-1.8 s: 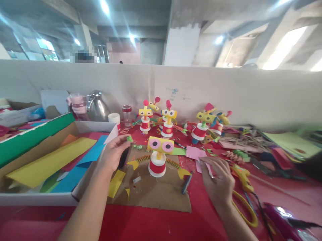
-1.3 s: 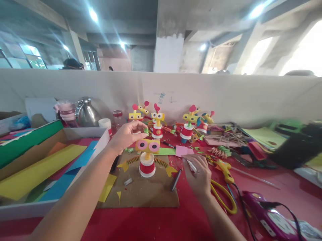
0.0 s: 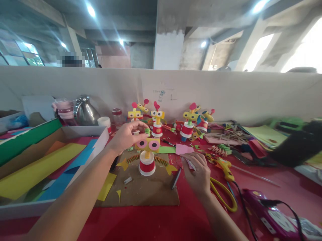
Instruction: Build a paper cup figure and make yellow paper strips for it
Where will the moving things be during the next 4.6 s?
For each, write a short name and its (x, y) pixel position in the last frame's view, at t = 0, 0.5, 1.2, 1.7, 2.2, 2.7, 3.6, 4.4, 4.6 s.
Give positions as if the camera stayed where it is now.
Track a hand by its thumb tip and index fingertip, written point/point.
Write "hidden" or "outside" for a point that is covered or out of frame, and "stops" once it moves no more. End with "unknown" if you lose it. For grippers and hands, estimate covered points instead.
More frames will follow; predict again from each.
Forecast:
green paper coil: (147, 131) (145, 172) (158, 195) (151, 193) (145, 192) (141, 198) (139, 201) (126, 160) (141, 127)
scissors with red and yellow handles: (210, 185) (210, 185) (210, 185) (203, 180) outside outside (204, 229) (203, 195) (207, 199)
left hand: (149, 135)/(148, 129) (149, 178)/(142, 166) (158, 200)/(153, 189) (149, 196)/(147, 189) (144, 197)/(141, 193) (136, 204)/(132, 200) (139, 206)/(136, 195) (127, 166)/(124, 155) (141, 131)/(139, 123)
right hand: (185, 159)/(180, 157) (176, 176)/(171, 170) (190, 198)/(185, 188) (213, 195)/(209, 183) outside/(211, 219) outside/(180, 221) (208, 240)/(201, 211) (212, 207)/(203, 193) (213, 207)/(207, 194)

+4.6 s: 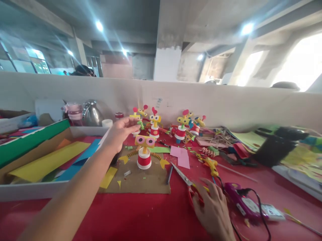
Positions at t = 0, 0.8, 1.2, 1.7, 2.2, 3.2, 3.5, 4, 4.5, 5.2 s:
green paper coil: (141, 125) (146, 132) (146, 133) (146, 133) (146, 133) (147, 129) (149, 168) (147, 191) (148, 193) (168, 191)
left hand: (141, 127)/(140, 122) (147, 135)/(147, 130) (146, 135)/(147, 131) (146, 135)/(146, 131) (148, 130)/(147, 131) (145, 129)/(143, 126) (145, 167)/(147, 162) (147, 198)/(147, 191) (146, 197)/(147, 191) (148, 194)/(148, 187)
right hand: (197, 193)/(193, 183) (194, 196)/(190, 187) (193, 195)/(190, 187) (193, 195)/(189, 187) (194, 195)/(189, 187) (193, 195)/(189, 186) (188, 201)/(183, 190) (151, 193)/(147, 189) (150, 195)/(147, 191) (168, 194)/(162, 186)

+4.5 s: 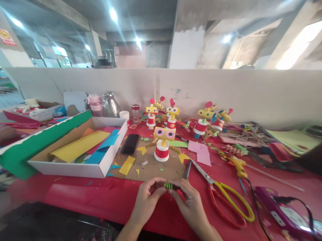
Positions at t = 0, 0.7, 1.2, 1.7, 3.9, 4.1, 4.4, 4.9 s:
green paper coil: (169, 185) (193, 187) (212, 154) (187, 137) hidden hidden hidden hidden
scissors with red and yellow handles: (215, 185) (215, 185) (215, 185) (215, 185) (217, 180) (218, 182) (225, 180) (216, 183)
left hand: (166, 188)/(167, 183) (168, 186)/(167, 179) (167, 161)/(156, 150) (168, 155)/(160, 151) unknown
right hand: (171, 188)/(167, 183) (192, 190)/(186, 181) (208, 157)/(208, 150) (187, 141)/(182, 136) (230, 202)/(220, 186) (235, 207)/(220, 187) (231, 195)/(222, 185) (201, 154)/(207, 152)

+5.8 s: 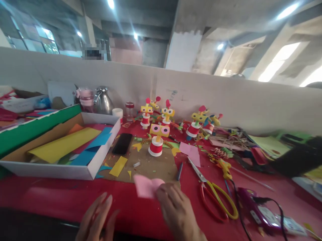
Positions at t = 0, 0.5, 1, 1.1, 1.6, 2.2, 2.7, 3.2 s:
pink paper strip: (148, 187) (156, 199) (195, 154) (198, 158) stops
blue paper sheet: (101, 139) (101, 139) (101, 139) (101, 139) (101, 139) (100, 135) (90, 141) (94, 144)
left hand: (112, 211)/(110, 201) (123, 217)/(136, 208) (113, 220)/(122, 211) (107, 206)/(115, 197) (82, 155)/(85, 151) (93, 139)/(94, 141) (86, 135)/(81, 141) unknown
right hand: (164, 195)/(156, 196) (178, 211)/(166, 203) (194, 167)/(188, 161) (186, 175)/(179, 170) (132, 195)/(121, 193) (109, 193)/(106, 183) (110, 191)/(108, 182) (111, 190)/(108, 182)

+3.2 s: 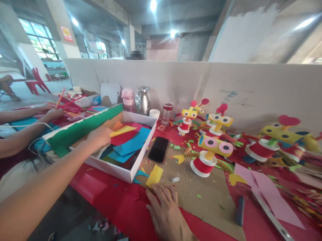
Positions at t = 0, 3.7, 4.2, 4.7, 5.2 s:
pink paper strip: (276, 197) (276, 197) (276, 197) (275, 201) (274, 205)
right hand: (149, 203)/(146, 191) outside (305, 225)/(306, 228) unknown

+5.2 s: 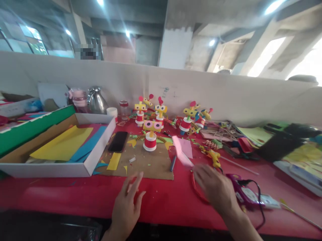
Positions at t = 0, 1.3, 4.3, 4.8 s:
pink paper strip: (182, 152) (152, 193) (188, 150) (188, 150)
large yellow paper sheet: (63, 144) (63, 144) hidden (10, 155)
left hand: (141, 190)/(140, 174) (142, 202)/(144, 199) unknown
right hand: (196, 172)/(191, 172) (163, 201)/(160, 204) unknown

